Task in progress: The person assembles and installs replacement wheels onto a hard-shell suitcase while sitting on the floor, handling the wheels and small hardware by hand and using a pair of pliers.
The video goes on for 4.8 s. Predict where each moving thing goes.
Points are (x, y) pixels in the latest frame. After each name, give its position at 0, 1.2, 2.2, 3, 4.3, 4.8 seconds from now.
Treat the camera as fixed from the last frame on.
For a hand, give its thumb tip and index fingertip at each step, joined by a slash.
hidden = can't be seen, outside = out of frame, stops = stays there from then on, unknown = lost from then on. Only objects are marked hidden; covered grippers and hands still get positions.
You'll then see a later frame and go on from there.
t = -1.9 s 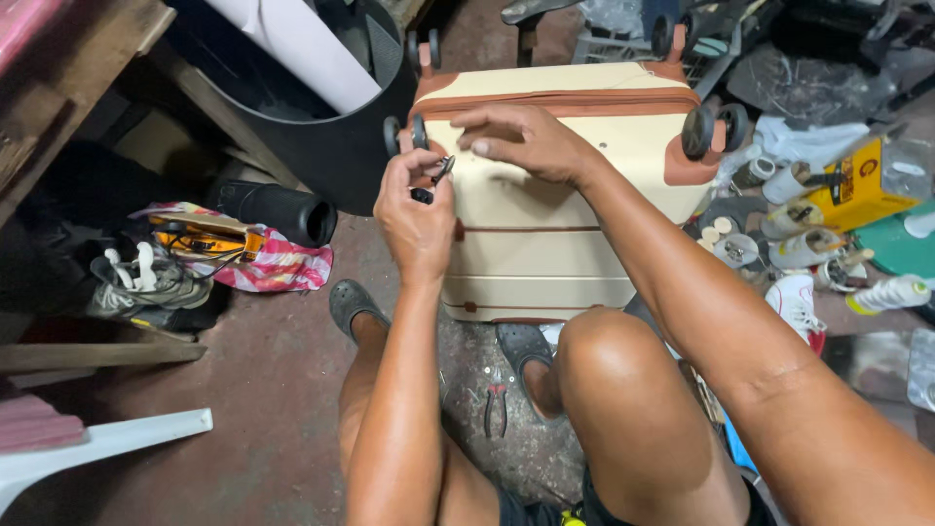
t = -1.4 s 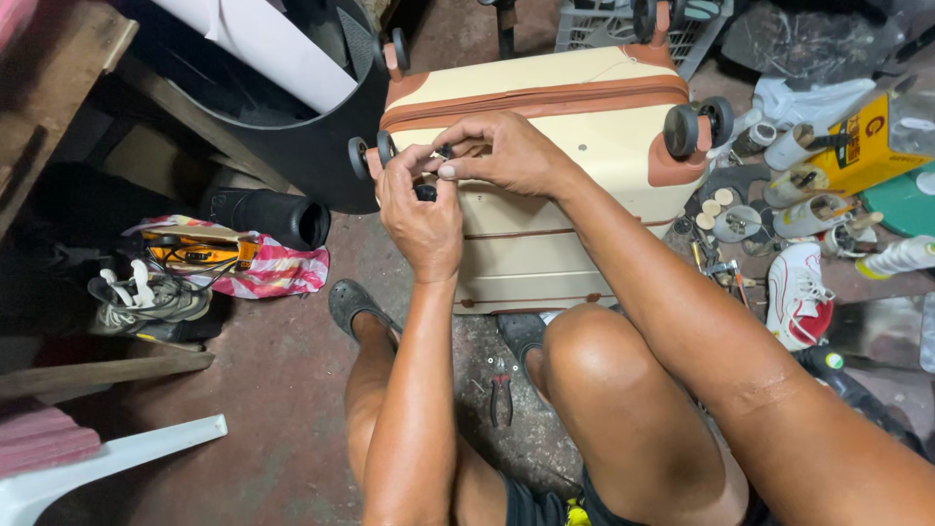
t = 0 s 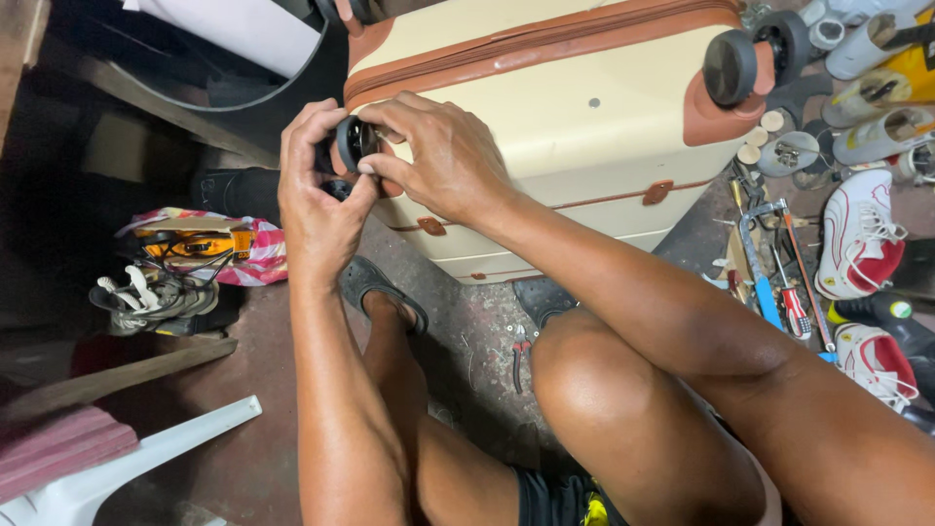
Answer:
black double caster wheel: (340, 146) (334, 153) (340, 154) (342, 149) (337, 168) (336, 166)
small black wheel hub cap: (364, 142) (363, 149) (368, 157) (363, 155) (362, 178) hidden
small black wheel hub cap: (336, 188) (347, 193) hidden (338, 206) (328, 222) (325, 216)
left hand: (369, 170)/(340, 117) (374, 154)/(342, 120) (363, 170)/(339, 137) (362, 166)/(337, 170) (362, 190)/(328, 169) (354, 173)/(343, 160)
right hand: (365, 167)/(364, 117) (371, 138)/(365, 118) (375, 158)/(368, 132) (371, 157)/(379, 139) (380, 177)/(381, 151) (377, 172)/(383, 151)

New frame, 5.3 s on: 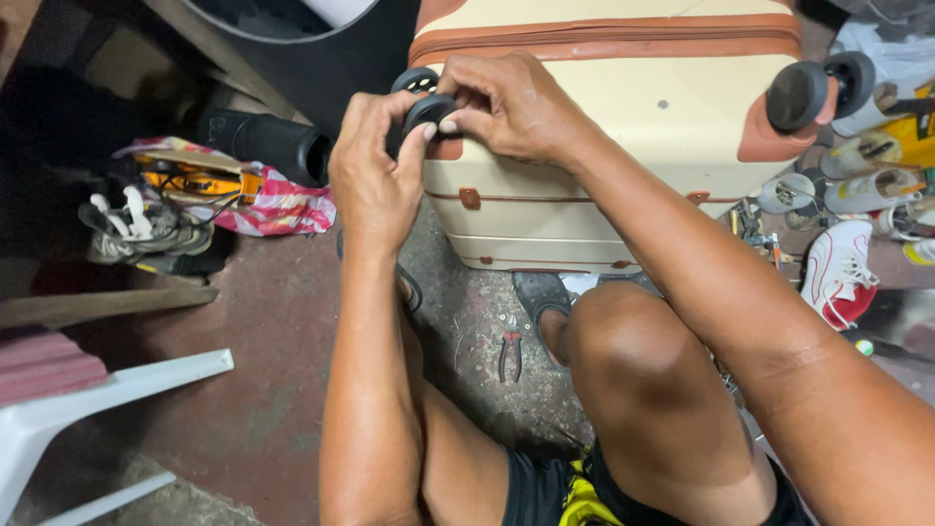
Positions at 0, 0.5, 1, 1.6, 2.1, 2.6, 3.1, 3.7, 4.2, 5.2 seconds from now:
black double caster wheel: (422, 101) (413, 87) (402, 99) (390, 114) (395, 96) (394, 97) (396, 97) (391, 89) (384, 103) (388, 111)
small black wheel hub cap: (379, 150) (377, 144) (350, 156) (354, 143) (344, 141) (341, 138) (346, 152) (365, 127) (388, 142) (403, 141)
left hand: (427, 125)/(413, 97) (420, 121)/(389, 91) (332, 128)/(338, 109) (331, 121)/(344, 109) (346, 136)/(326, 120) (349, 126)/(337, 134) (325, 131)/(346, 138) (357, 127)/(351, 112) (387, 151)/(371, 138) (394, 148)/(379, 141)
right hand: (445, 125)/(454, 98) (455, 92)/(455, 65) (449, 129)/(422, 56) (427, 117)/(392, 71) (413, 126)/(407, 61) (418, 132)/(405, 56) (419, 130)/(404, 58) (414, 121)/(388, 78) (415, 128)/(415, 101) (426, 131)/(417, 108)

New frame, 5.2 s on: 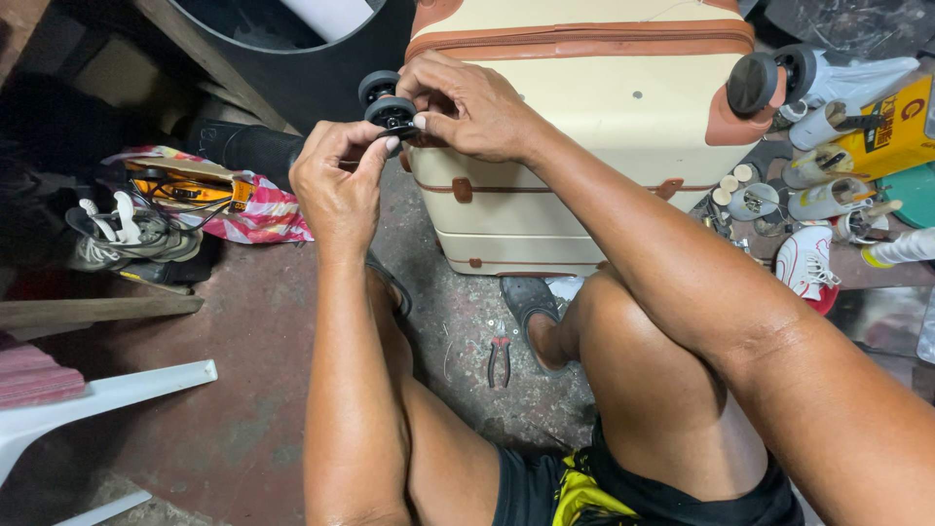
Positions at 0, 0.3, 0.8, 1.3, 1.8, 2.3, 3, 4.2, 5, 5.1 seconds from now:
cream hard-shell suitcase with brown trim: (577, 120) (577, 120) (577, 120) (577, 120) (577, 120) (577, 120) (577, 120) (500, 107) (504, 114) (509, 114)
black double caster wheel: (386, 104) (385, 105) (386, 108) (388, 112) (389, 119) (390, 120) (393, 120) (384, 149) (377, 155) (380, 157)
small black wheel hub cap: (399, 131) (395, 130) (392, 132) (398, 136) (400, 144) (401, 144) (400, 143) (397, 172) hidden hidden
left hand: (390, 137)/(376, 130) (390, 138)/(372, 132) (390, 137)/(372, 137) (393, 146)/(372, 141) (392, 158)/(373, 145) (390, 161)/(375, 146) (393, 158)/(379, 158) (388, 186)/(365, 156) (375, 184)/(363, 171) (376, 184)/(366, 174)
right hand: (420, 125)/(412, 103) (420, 136)/(414, 108) (407, 138)/(414, 111) (414, 143)/(415, 113) (421, 163)/(416, 120) (423, 166)/(414, 121) (420, 166)/(414, 122) (413, 177)/(415, 144) (402, 188)/(412, 156) (403, 187)/(416, 157)

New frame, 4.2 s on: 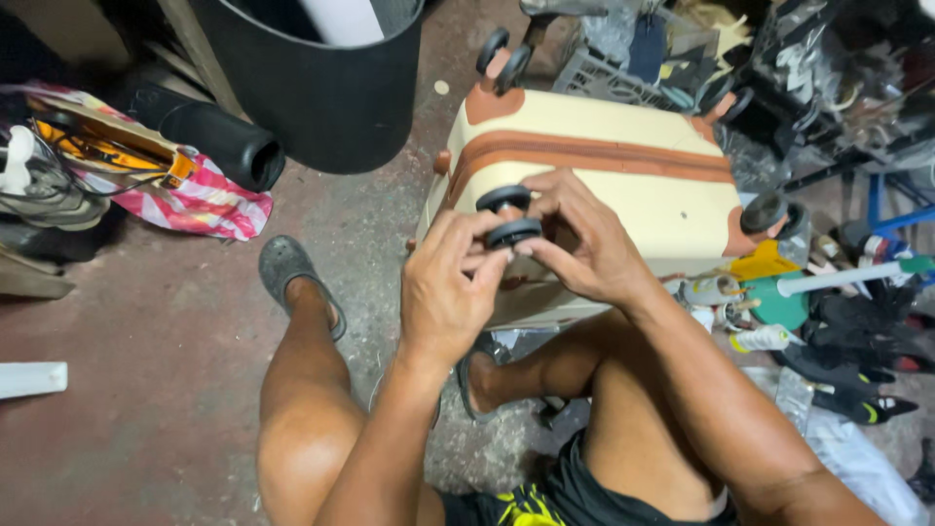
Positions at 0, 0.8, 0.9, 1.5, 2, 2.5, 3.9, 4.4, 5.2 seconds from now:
cream hard-shell suitcase with brown trim: (584, 197) (596, 206) (602, 208) (634, 207) (650, 212) (649, 218) (659, 213) (659, 221) (636, 216)
black double caster wheel: (507, 216) (507, 223) (507, 225) (522, 221) (524, 221) (518, 223) (528, 218) (513, 230) (511, 224)
left hand: (505, 253)/(497, 221) (505, 253)/(496, 237) (503, 252)/(496, 239) (527, 244)/(525, 222) (523, 255)/(510, 217) (517, 251)/(498, 231) (532, 255)/(503, 180) (539, 254)/(515, 197) (530, 242)/(514, 204)
right hand: (522, 248)/(534, 219) (516, 258)/(534, 230) (515, 257)/(535, 232) (528, 255)/(539, 226) (543, 251)/(546, 225) (539, 250)/(546, 226) (533, 253)/(529, 191) (534, 250)/(528, 207) (769, 192)/(812, 172)

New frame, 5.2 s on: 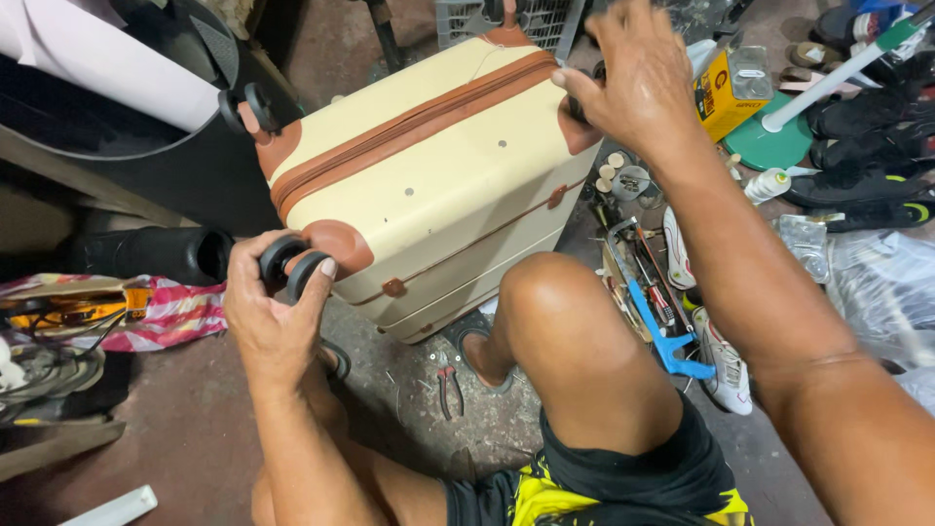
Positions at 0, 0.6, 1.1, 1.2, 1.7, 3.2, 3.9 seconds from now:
cream hard-shell suitcase with brown trim: (431, 183) (441, 191) (450, 191) (451, 187) (448, 183) (375, 202) (365, 210)
black double caster wheel: (295, 266) (273, 287) (265, 291) (265, 288) (278, 287) (156, 365) (158, 396)
left hand: (327, 269)/(287, 248) (318, 276)/(269, 267) (318, 289)/(260, 271) (318, 289)/(262, 271) (322, 286)/(272, 279) (189, 353)/(169, 352) (154, 376)/(166, 376)
right hand: (554, 81)/(580, 37) (545, 122)/(562, 81) (546, 131)/(582, 74) (548, 130)/(580, 83) (622, 144)/(591, 129) (531, 187)/(519, 187) (427, 151)/(458, 142)

